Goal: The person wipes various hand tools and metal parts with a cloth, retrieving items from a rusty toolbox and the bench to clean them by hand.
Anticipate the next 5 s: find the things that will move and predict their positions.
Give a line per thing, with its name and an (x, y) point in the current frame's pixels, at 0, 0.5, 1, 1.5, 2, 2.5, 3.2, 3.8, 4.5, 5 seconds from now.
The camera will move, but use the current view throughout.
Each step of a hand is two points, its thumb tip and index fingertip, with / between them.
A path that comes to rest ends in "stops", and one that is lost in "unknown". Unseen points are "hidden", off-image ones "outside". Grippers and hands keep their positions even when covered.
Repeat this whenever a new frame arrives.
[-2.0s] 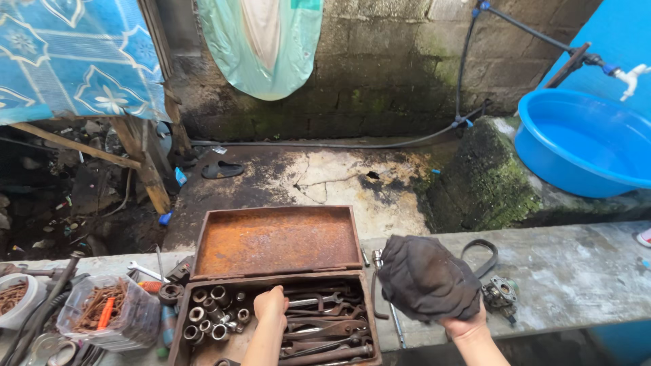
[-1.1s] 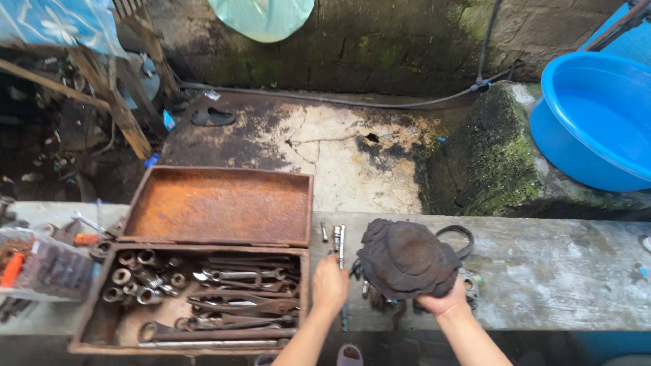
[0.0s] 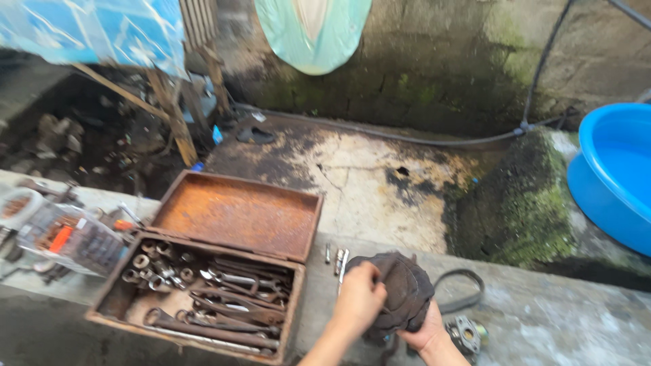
dark gray cloth: (399, 293) (385, 300) (407, 290) (373, 268) (343, 265) (310, 258) (309, 288) (332, 308) (384, 283) (403, 281)
rusty L-shaped hex key: (348, 269) (390, 253) (393, 254) (359, 234) (331, 236) (295, 213) (249, 272) (253, 284) (234, 280) (234, 280)
left hand: (380, 284)/(375, 273) (387, 252)/(393, 241) (384, 261)/(398, 245) (346, 232)/(349, 224) (317, 243)/(321, 237) (292, 228)/(299, 229) (235, 275)/(240, 270) (234, 277)/(238, 276) (279, 273)/(273, 274) (341, 296)/(340, 294)
right hand: (418, 282)/(397, 278) (398, 260)/(382, 264) (424, 254)/(409, 259) (401, 247)/(381, 245) (365, 216)/(349, 231) (336, 231)/(315, 232) (318, 262)/(315, 266) (349, 280)/(342, 283) (422, 288)/(402, 269) (446, 277)/(416, 264)

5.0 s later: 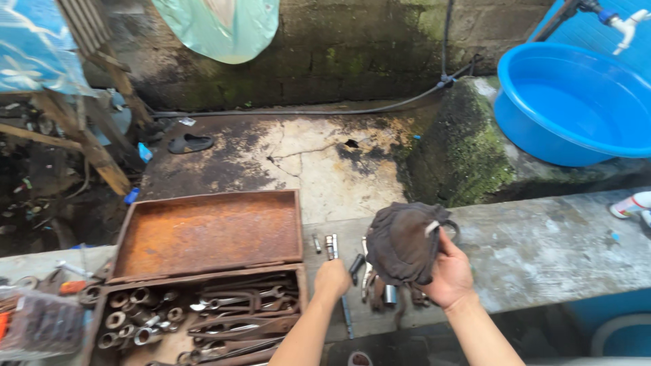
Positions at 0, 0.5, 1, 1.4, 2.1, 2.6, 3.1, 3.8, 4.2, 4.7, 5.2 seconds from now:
dark gray cloth: (405, 244) (427, 246) (417, 242) (375, 190) (369, 135) (372, 147) (383, 147) (388, 143) (380, 135) (361, 185) (337, 235)
long chrome extension bar: (344, 300) (344, 275) (365, 267) (406, 188) (348, 175) (330, 189) (352, 188) (365, 176) (397, 128) (380, 176) (341, 218)
left hand: (344, 275)/(341, 273) (337, 288)/(335, 286) (358, 268)/(347, 271) (377, 228)/(375, 231) (337, 177)/(337, 183) (341, 188)/(341, 202) (345, 190)/(347, 215) (358, 181)/(349, 200) (367, 162)/(367, 168) (355, 147)/(339, 172) (319, 176)/(324, 178)
right hand: (442, 229)/(414, 225) (456, 226)/(431, 225) (439, 219)/(415, 223) (414, 173)/(389, 176) (409, 99)/(368, 106) (403, 114)/(372, 131) (410, 124)/(393, 130) (418, 114)/(401, 116) (426, 120)/(395, 120) (375, 156)/(360, 161) (335, 207)/(327, 213)

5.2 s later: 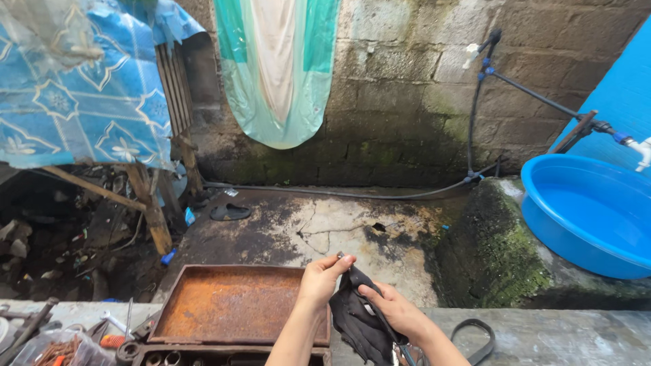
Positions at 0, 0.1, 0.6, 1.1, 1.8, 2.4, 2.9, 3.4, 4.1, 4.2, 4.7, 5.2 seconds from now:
dark gray cloth: (361, 317) (362, 325) (361, 356) outside outside outside outside outside (448, 356) (450, 352) (442, 346) (418, 330)
long chrome extension bar: (368, 302) (360, 294) (299, 293) (294, 329) (262, 355) (279, 348) (280, 352) (252, 352) stops
chrome socket adapter: (356, 329) (356, 329) (356, 329) (356, 329) (356, 329) (356, 329) (356, 329) (356, 329) (356, 329) (356, 329) (354, 319) (413, 341)
left hand: (349, 258)/(353, 260) (336, 257)/(341, 258) (260, 275)/(266, 276) (294, 339)/(294, 331) (251, 363)/(251, 355) (272, 355)/(273, 348) (277, 358)/(276, 350) outside/(310, 354) (363, 344)/(359, 328) (360, 343)/(356, 331) (361, 335)/(352, 333) (406, 346)/(396, 351)
right hand: (362, 288)/(353, 293) (360, 295)/(353, 303) (352, 325)/(351, 336) (338, 346)/(344, 356) (362, 355)/(359, 363) (375, 362)/(370, 363) outside outside (478, 343)/(459, 342) (478, 340)/(460, 339) (466, 330)/(451, 331) (432, 320)/(417, 325)

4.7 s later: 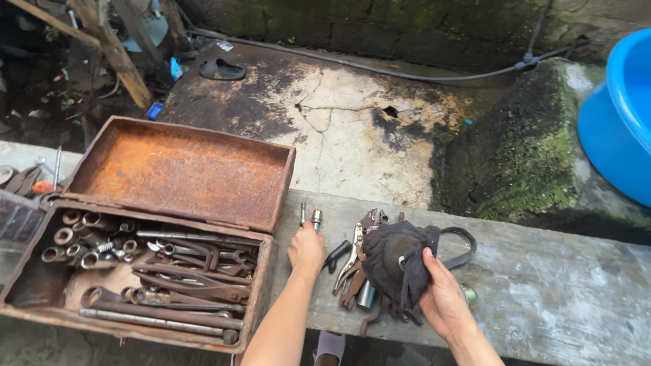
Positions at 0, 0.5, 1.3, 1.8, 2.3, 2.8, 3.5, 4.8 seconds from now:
dark gray cloth: (397, 262) (372, 244) (338, 250) (270, 268) (225, 266) (185, 270) (238, 262) (227, 263)
chrome socket adapter: (316, 219) (357, 256) hidden hidden (212, 227) (175, 261) (104, 230) hidden
left hand: (320, 234)/(311, 231) (347, 260)/(337, 261) (331, 237)/(321, 249) (236, 214)/(237, 234) (184, 231)/(192, 223) (169, 269)/(173, 269) (113, 235)/(108, 232) (147, 230)/(136, 224)
right hand: (430, 252)/(412, 250) (390, 236)/(374, 238) (349, 213)/(336, 225) (269, 210)/(258, 232) (250, 214)/(230, 225) (176, 248)/(183, 243) (248, 247)/(256, 237) (235, 259)/(241, 253)

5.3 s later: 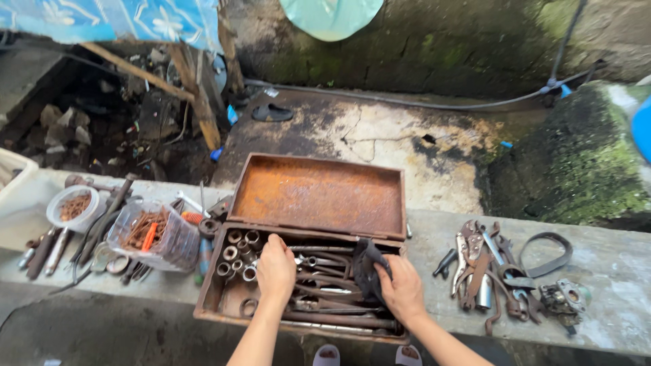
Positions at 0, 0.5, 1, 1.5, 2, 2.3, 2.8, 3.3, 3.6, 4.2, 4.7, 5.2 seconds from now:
dark gray cloth: (368, 271) (406, 267) (479, 260) (502, 265) (507, 256) (482, 218) (478, 186) (490, 173) (500, 164) (507, 158) (483, 208) (439, 254)
small slim metal socket: (409, 230) (409, 230) (409, 230) (400, 229) (443, 247) (488, 232) hidden hidden hidden (503, 156) (491, 168) (431, 211)
left hand: (288, 247)/(282, 244) (394, 259)/(386, 249) (420, 248)/(415, 239) (399, 244)/(398, 243) (439, 258)/(433, 250) (497, 245)/(490, 236) (483, 215)/(474, 214) (506, 196)/(499, 191) (496, 182)/(483, 181) (501, 173)/(495, 167) (496, 184)/(487, 171) (428, 210)/(424, 202)
right hand: (378, 265)/(381, 260) (422, 250)/(411, 252) (511, 241)/(491, 241) (530, 245)/(509, 247) (538, 241)/(512, 240) (519, 225)/(499, 220) (506, 191)/(487, 186) (519, 175)/(499, 167) (528, 164)/(503, 156) (539, 154)/(513, 148) (502, 163)/(481, 165) (439, 195)/(429, 207)

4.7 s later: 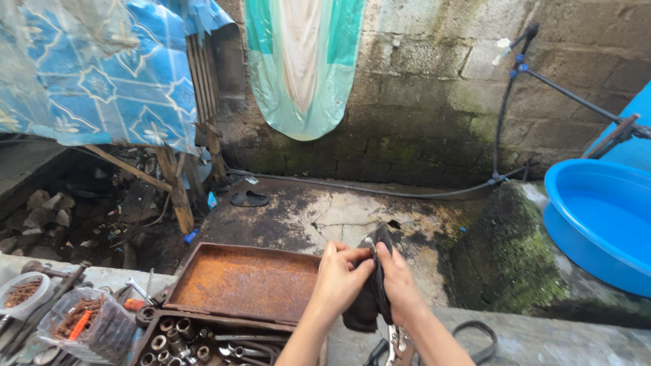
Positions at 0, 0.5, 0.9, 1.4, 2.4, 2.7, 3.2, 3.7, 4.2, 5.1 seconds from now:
dark gray cloth: (370, 285) (339, 327) (311, 352) outside outside outside (369, 355) (446, 356) (467, 360) (437, 332)
small slim metal socket: (370, 251) (328, 287) (267, 312) (199, 336) hidden hidden hidden hidden hidden hidden
flat rusty metal strip: (401, 360) (401, 360) (401, 360) (401, 360) (401, 360) (401, 360) (401, 360) (401, 360) (413, 351) (434, 285)
left hand: (371, 265)/(367, 254) (322, 287)/(322, 279) (251, 307)/(256, 304) (194, 331)/(197, 326) (213, 331)/(211, 328) (209, 328)/(208, 324) (267, 319)/(257, 322) (385, 351)/(380, 350) outside/(403, 359) (434, 302)/(432, 298)
right hand: (382, 247)/(370, 248) (338, 273)/(336, 283) (299, 301)/(308, 313) (285, 312)/(295, 324) (306, 318)/(312, 325) (324, 316)/(329, 330) (372, 309)/(368, 321) (453, 319)/(446, 330) (471, 328)/(464, 336) (456, 299)/(438, 301)

